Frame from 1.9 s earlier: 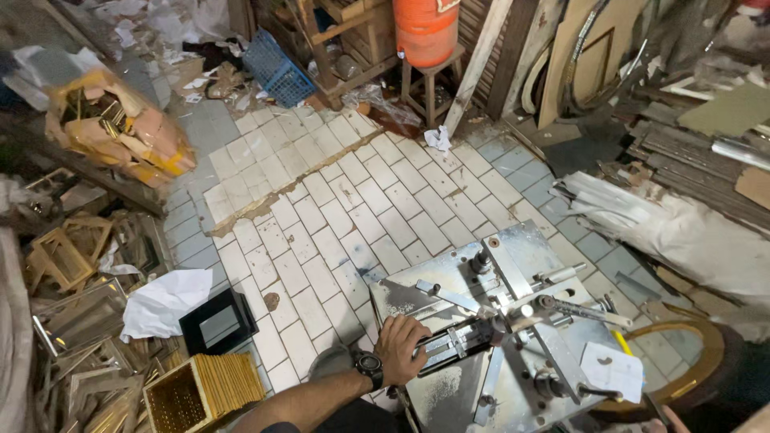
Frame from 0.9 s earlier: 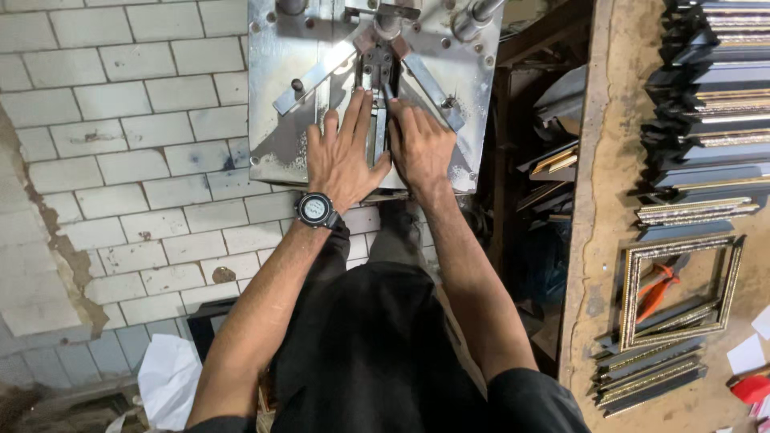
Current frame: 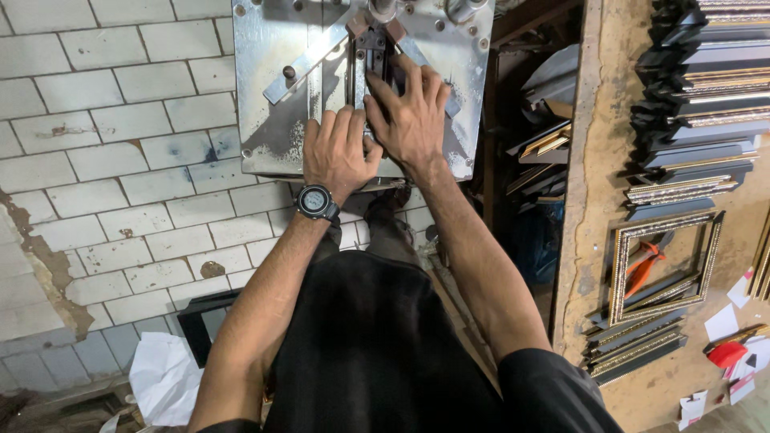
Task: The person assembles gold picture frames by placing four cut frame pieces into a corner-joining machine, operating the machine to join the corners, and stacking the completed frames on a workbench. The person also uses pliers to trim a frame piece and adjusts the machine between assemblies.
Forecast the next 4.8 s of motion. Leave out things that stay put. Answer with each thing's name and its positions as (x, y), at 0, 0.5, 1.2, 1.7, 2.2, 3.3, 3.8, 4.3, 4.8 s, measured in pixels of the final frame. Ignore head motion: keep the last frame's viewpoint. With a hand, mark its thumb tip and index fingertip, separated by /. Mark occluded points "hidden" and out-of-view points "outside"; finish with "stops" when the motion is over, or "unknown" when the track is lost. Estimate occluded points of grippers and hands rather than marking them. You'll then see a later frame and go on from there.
gold picture frame: (665, 268) (665, 268) (665, 268) (665, 268) outside (468, 228) (405, 144) (416, 127) (415, 124)
long gold frame piece: (671, 208) (671, 208) (671, 208) (691, 211) outside (716, 205) stops
left hand: (365, 140)/(358, 113) (381, 139)/(375, 97) (571, 203)/(567, 190) (668, 248)/(660, 227) outside (422, 212)/(417, 183) (366, 122)/(359, 100) (389, 88)/(392, 60) (394, 81)/(393, 59)
right hand: (371, 104)/(373, 81) (388, 96)/(391, 72) (718, 356)/(735, 361) (687, 303)/(691, 305) outside (543, 179)/(530, 176) (483, 120)/(478, 97) (464, 88)/(474, 71) (461, 90)/(469, 74)

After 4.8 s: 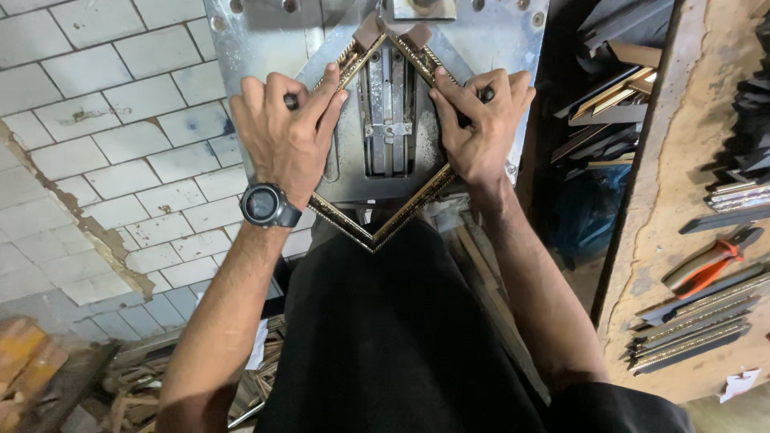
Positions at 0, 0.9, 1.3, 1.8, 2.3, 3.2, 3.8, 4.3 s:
gold picture frame: (380, 138) (376, 108) (376, 114) (381, 118) (378, 130) (462, 240) outside hidden
left hand: (344, 98)/(339, 72) (341, 89)/(334, 68) (340, 82)/(334, 64) (348, 77)/(339, 58) (343, 86)/(317, 36) (521, 274)/(567, 243) (611, 236)/(648, 208) (662, 271)/(700, 249)
right hand: (434, 98)/(441, 80) (428, 87)/(447, 72) (429, 82)/(449, 68) (431, 79)/(451, 68) (425, 86)/(457, 51) (485, 320)/(485, 301) outside outside

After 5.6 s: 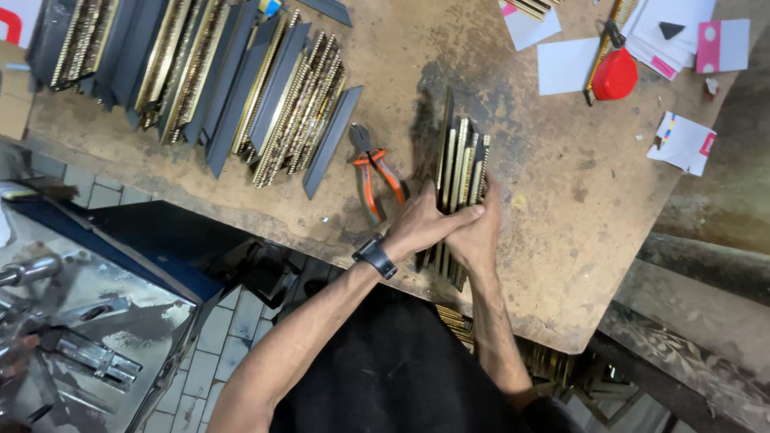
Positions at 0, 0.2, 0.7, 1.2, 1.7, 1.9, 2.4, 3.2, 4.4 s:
bunch of short frame pieces: (460, 180) (457, 169) (476, 188) (506, 154) (510, 163) (482, 180) (479, 172) stops
long gold frame piece: (333, 141) (333, 141) (333, 141) (333, 141) (333, 141) (333, 141) (319, 112) (148, 307) (32, 317)
short gold frame piece: hidden hidden hidden hidden hidden hidden (506, 200) (546, 249) (56, 275)
left hand: (477, 210)/(442, 182) (476, 228)/(429, 168) (496, 223)/(467, 151) (515, 209)/(484, 151) (509, 202)/(469, 169) (457, 194)/(442, 164) (321, 159)/(305, 129) (202, 305)/(183, 297) (99, 293)/(77, 291)
right hand: (436, 207)/(479, 171) (425, 215)/(481, 172) (436, 223)/(500, 176) (460, 201)/(496, 167) (493, 196)/(543, 169) (502, 199)/(519, 183) (504, 190)/(523, 182) (564, 196)/(566, 208) (126, 254)/(104, 249)

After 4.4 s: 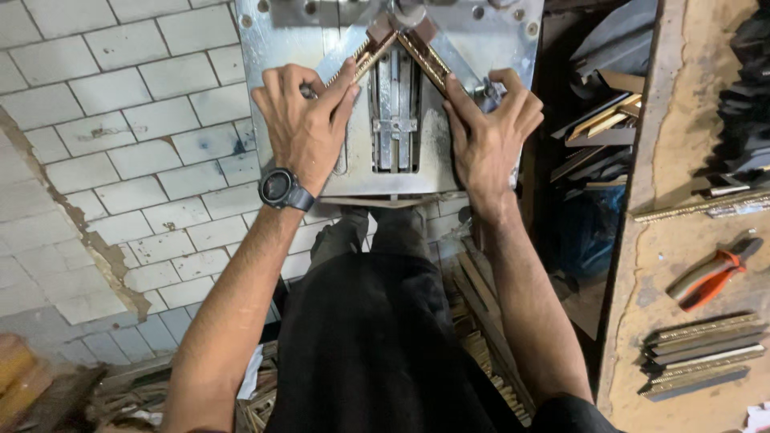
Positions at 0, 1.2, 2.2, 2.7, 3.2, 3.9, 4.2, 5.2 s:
long gold frame piece: (357, 66) (363, 80) (352, 95) (707, 209) outside stops
short gold frame piece: (430, 64) (427, 75) (424, 99) (749, 273) outside stops
long gold frame piece: (698, 208) (698, 208) (698, 208) (700, 184) (702, 157) (501, 77) (405, 39) (424, 27)
short gold frame piece: hidden hidden hidden hidden (749, 373) outside (559, 60) (513, 27)
left hand: (353, 95)/(349, 67) (355, 85)/(350, 64) (341, 115)/(334, 97) (370, 284)/(354, 255) (714, 239)/(739, 204) (517, 138)/(520, 109) (413, 72)/(409, 48) (432, 64)/(427, 43)
right hand: (449, 115)/(451, 87) (439, 90)/(445, 64) (429, 120)/(449, 76) (673, 295)/(713, 294) (757, 357)/(759, 365) (744, 266)/outside (572, 112)/(585, 78) (526, 73)/(535, 49)

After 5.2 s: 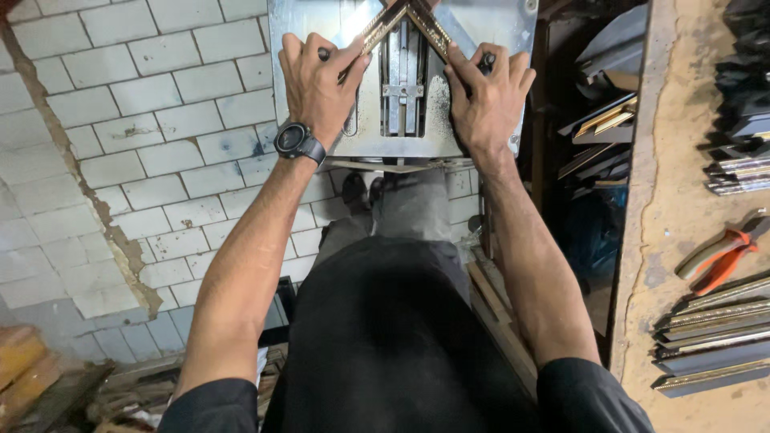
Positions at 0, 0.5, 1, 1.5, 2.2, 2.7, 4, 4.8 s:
long gold frame piece: outside outside outside outside outside outside (420, 25) (419, 46)
short gold frame piece: (728, 295) (728, 295) (728, 295) (728, 295) (728, 295) (711, 313) (413, 163) (406, 176)
long gold frame piece: (373, 35) (365, 27) (371, 25) (346, 171) (503, 298) (401, 262) (342, 166) (338, 181)
short gold frame piece: (433, 32) (431, 25) (438, 26) (405, 156) (577, 243) (439, 160) (357, 19) (355, 42)
left hand: (366, 61)/(359, 43) (363, 69)/(361, 49) (362, 62)/(359, 42) (358, 160)/(335, 133) (533, 235)/(562, 209) (407, 190)/(421, 169) (343, 54)/(341, 32) (347, 55)/(344, 40)
right hand: (449, 72)/(452, 51) (446, 70)/(449, 49) (443, 61)/(460, 34) (441, 167)/(457, 148) (610, 266)/(640, 256) outside (431, 52)/(434, 32) (428, 54)/(441, 49)

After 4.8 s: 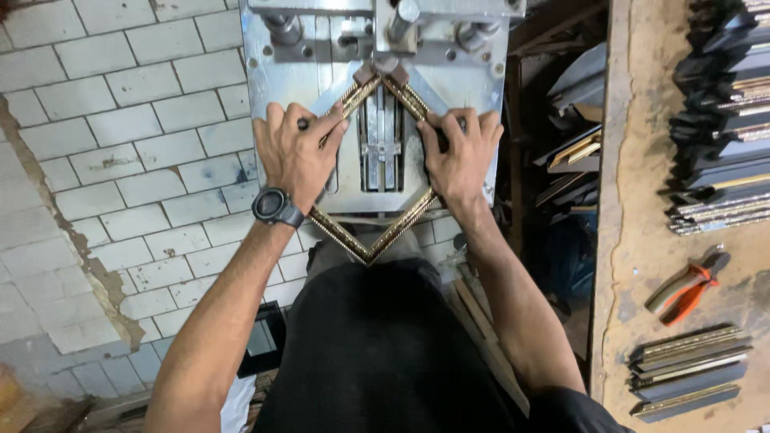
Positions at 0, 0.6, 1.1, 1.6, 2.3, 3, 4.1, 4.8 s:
long gold frame piece: (413, 105) (414, 101) (421, 117) (282, 305) (328, 220) (332, 227) (310, 158) (585, 254)
short gold frame piece: (403, 224) (402, 220) (406, 209) (223, 238) (340, 94) (341, 104) (320, 75) (630, 178)
long gold frame piece: (337, 232) (332, 227) (311, 200) (317, 162) (410, 94) (417, 101) (438, 72) (678, 298)
short gold frame piece: (353, 102) (347, 99) (324, 113) (377, 246) (402, 208) (405, 217) (399, 182) (536, 312)
left hand: (345, 114)/(341, 101) (342, 119)/(333, 101) (352, 250)/(358, 240) (235, 163)/(247, 164) (343, 117)/(337, 95) (347, 124)/(314, 79) (365, 143)/(392, 146) (389, 227)/(382, 211)
right hand: (421, 111)/(434, 107) (419, 113)/(433, 106) (441, 126)/(456, 94) (446, 132)/(443, 98) (422, 125)/(428, 109) (424, 132)/(428, 114) (445, 103)/(449, 70) (576, 327)/(591, 315)

